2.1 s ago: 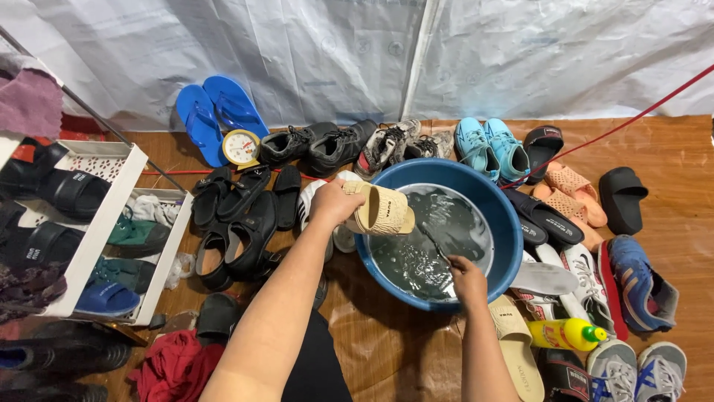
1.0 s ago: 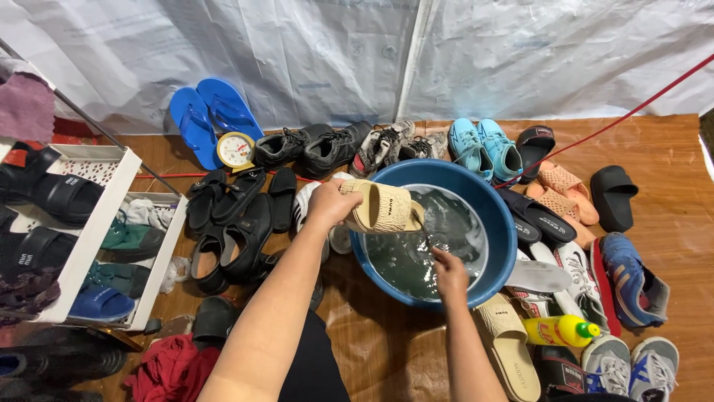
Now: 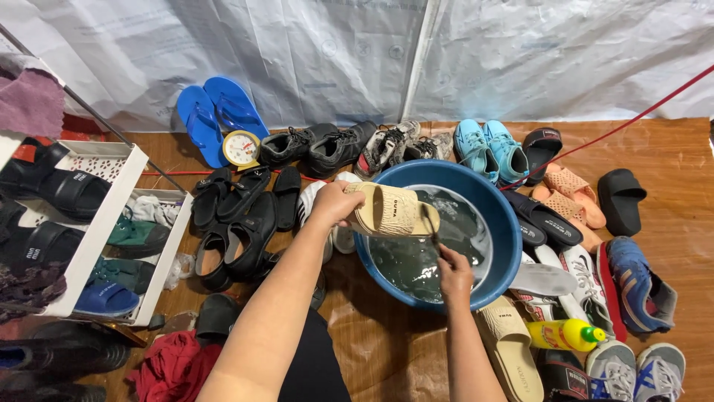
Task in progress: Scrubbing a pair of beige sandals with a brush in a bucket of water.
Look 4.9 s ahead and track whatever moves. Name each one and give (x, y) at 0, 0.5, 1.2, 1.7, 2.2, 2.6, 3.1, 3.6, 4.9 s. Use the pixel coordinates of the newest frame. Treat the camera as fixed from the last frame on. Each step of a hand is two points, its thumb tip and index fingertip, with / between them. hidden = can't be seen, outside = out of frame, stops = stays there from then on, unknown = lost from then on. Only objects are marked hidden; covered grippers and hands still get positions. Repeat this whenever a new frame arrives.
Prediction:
beige slide sandal: (390, 211) (388, 208) (387, 208) (382, 209) (386, 205) (387, 205) (395, 204) (393, 208) (394, 227)
dark scrubbing toothbrush: (433, 232) (439, 239) (455, 243) (430, 244) (446, 240) (425, 244) (424, 227) (433, 229) (423, 235)
left hand: (363, 201)/(354, 190) (362, 199)/(352, 188) (363, 203)/(351, 186) (363, 206)/(354, 187) (361, 202)/(351, 183) (358, 199)/(348, 181) (363, 199)/(353, 184) (361, 200)/(352, 190) (376, 215)/(362, 206)
right hand: (438, 260)/(441, 245) (441, 265)/(443, 251) (468, 267)/(462, 259) (445, 268)/(443, 254) (456, 267)/(453, 252) (429, 264)/(430, 250) (429, 260)/(433, 244) (432, 260)/(436, 246) (421, 243)/(418, 231)

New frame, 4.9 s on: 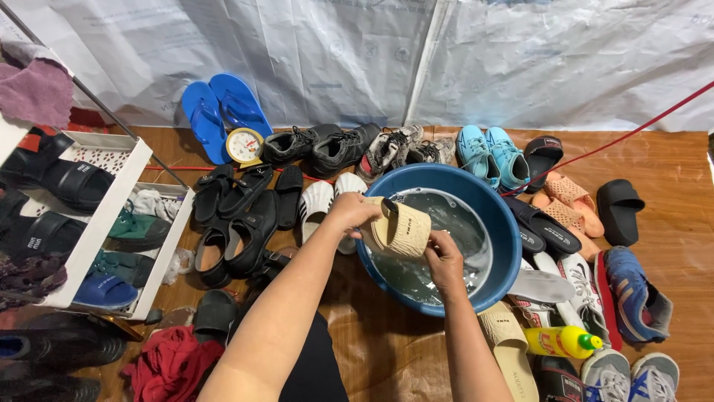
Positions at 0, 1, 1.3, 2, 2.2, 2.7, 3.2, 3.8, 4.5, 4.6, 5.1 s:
beige slide sandal: (398, 228) (384, 215) (383, 211) (403, 218) (400, 217) (396, 211) (401, 213) (385, 208) (400, 213) (396, 211) (392, 206)
dark scrubbing toothbrush: (427, 237) (451, 258) (441, 268) (437, 244) (438, 241) (448, 242) (431, 246) (448, 271) (423, 242) (433, 244) (435, 238)
left hand: (381, 215)/(367, 205) (364, 206)/(352, 192) (365, 209)/(353, 192) (372, 210)/(366, 192) (373, 209)/(365, 192) (369, 205)/(361, 187) (375, 208)/(367, 191) (359, 204)/(350, 184) (370, 206)/(364, 185) (368, 204)/(362, 184) (362, 198)/(352, 184)
right hand: (424, 245)/(422, 233) (468, 277)/(463, 267) (455, 280)/(445, 274) (442, 257)/(440, 244) (443, 257)/(441, 244) (455, 267)/(456, 253) (439, 261)/(434, 248) (455, 280)/(452, 272) (438, 253)/(430, 245) (451, 258)/(445, 248) (441, 266)/(442, 252)

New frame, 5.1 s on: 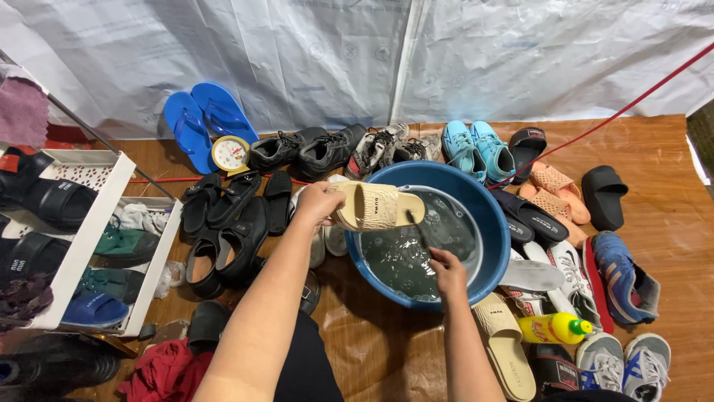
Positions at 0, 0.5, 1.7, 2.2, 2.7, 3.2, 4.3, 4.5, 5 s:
beige slide sandal: (376, 208) (376, 213) (382, 233) (382, 220) (378, 215) (377, 213) (395, 219) (408, 218) (415, 225)
dark scrubbing toothbrush: (422, 237) (415, 237) (415, 243) (409, 247) (434, 271) (414, 224) (422, 206) (443, 209) (405, 236)
left hand: (345, 202)/(335, 189) (345, 206)/(333, 196) (358, 220)/(350, 210) (353, 212)/(344, 201) (349, 210)/(339, 198) (356, 217)/(351, 192) (381, 229)/(385, 191) (386, 220)/(373, 209) (387, 222)/(374, 221)
right hand: (429, 264)/(430, 250) (420, 264)/(422, 251) (411, 249)/(409, 238) (416, 258)/(412, 245) (450, 277)/(442, 275) (430, 252)/(423, 236) (398, 246)/(421, 225) (408, 241)/(431, 223) (389, 252)/(409, 232)

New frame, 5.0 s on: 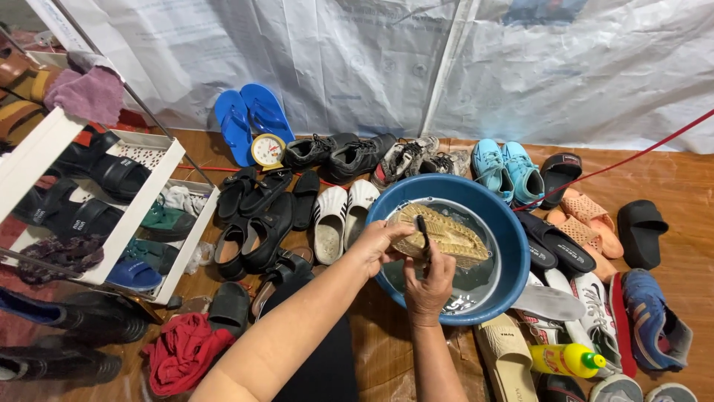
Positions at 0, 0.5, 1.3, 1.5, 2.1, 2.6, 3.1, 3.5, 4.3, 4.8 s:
beige slide sandal: (437, 233) (404, 226) (398, 226) (401, 228) (402, 231) (405, 228) (407, 230) (406, 229) (407, 228) (405, 221)
dark scrubbing toothbrush: (425, 242) (467, 261) (406, 225) (404, 230) (410, 227) (413, 231) (427, 225) (419, 232) (421, 225) (418, 232)
left hand: (409, 227)/(398, 225) (377, 226)/(371, 212) (376, 230)/(377, 220) (375, 227)/(377, 219) (385, 235)/(376, 221) (384, 230)/(375, 219) (387, 232)/(381, 220) (387, 230)/(379, 220) (382, 227)/(375, 217) (379, 222)/(373, 211)
right hand: (408, 256)/(429, 238) (463, 275)/(470, 270) (415, 258)/(415, 242) (413, 259)/(413, 242) (417, 256)/(417, 244) (421, 256)/(420, 245) (436, 252)/(435, 240) (428, 256)/(427, 246) stops

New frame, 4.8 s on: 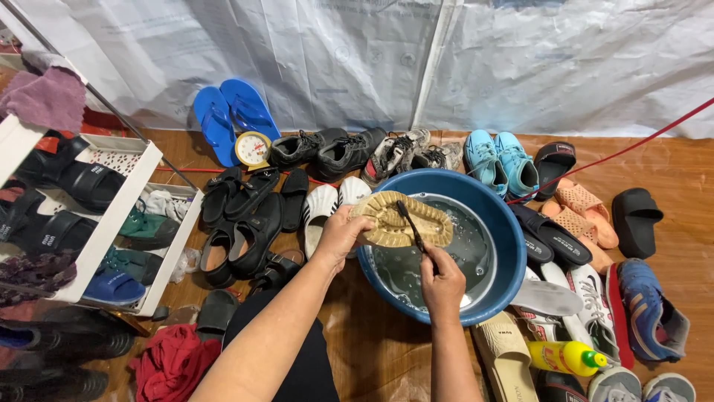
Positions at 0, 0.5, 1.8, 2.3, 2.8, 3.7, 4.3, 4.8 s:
dark scrubbing toothbrush: (415, 231) (419, 229) (430, 228) (425, 228) (429, 228) stops
right hand: (427, 255)/(425, 243) (431, 255)/(429, 244) (444, 262)/(440, 244) (434, 262)/(433, 243) (439, 262)/(437, 244) stops

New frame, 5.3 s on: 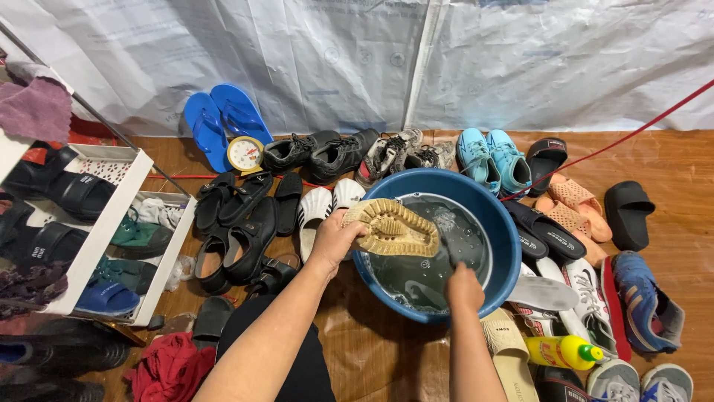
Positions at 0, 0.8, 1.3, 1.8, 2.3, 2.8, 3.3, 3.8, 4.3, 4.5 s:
beige slide sandal: (392, 228) (389, 222) (391, 220) (387, 214) (391, 221) (391, 225) (383, 230) (387, 232) (389, 228) (391, 225)
dark scrubbing toothbrush: (453, 251) (422, 236) (428, 231) (421, 232) (406, 223) (413, 231) (438, 259) (419, 237) (426, 237) (398, 228)
left hand: (372, 231)/(365, 219) (365, 222)/(357, 215) (364, 221)/(356, 212) (360, 216)/(352, 207) (374, 226)/(363, 217) (376, 229)/(363, 221) (370, 229)/(359, 223) (377, 234)/(366, 224) stops
right hand: (457, 274)/(455, 269) (431, 266)/(429, 251) (437, 264)/(435, 248) (435, 263)/(432, 247) (415, 256)/(413, 232) (418, 264)/(417, 241) (445, 279)/(442, 265) (422, 265)/(420, 247) (427, 269)/(427, 250) (405, 265)/(404, 242)

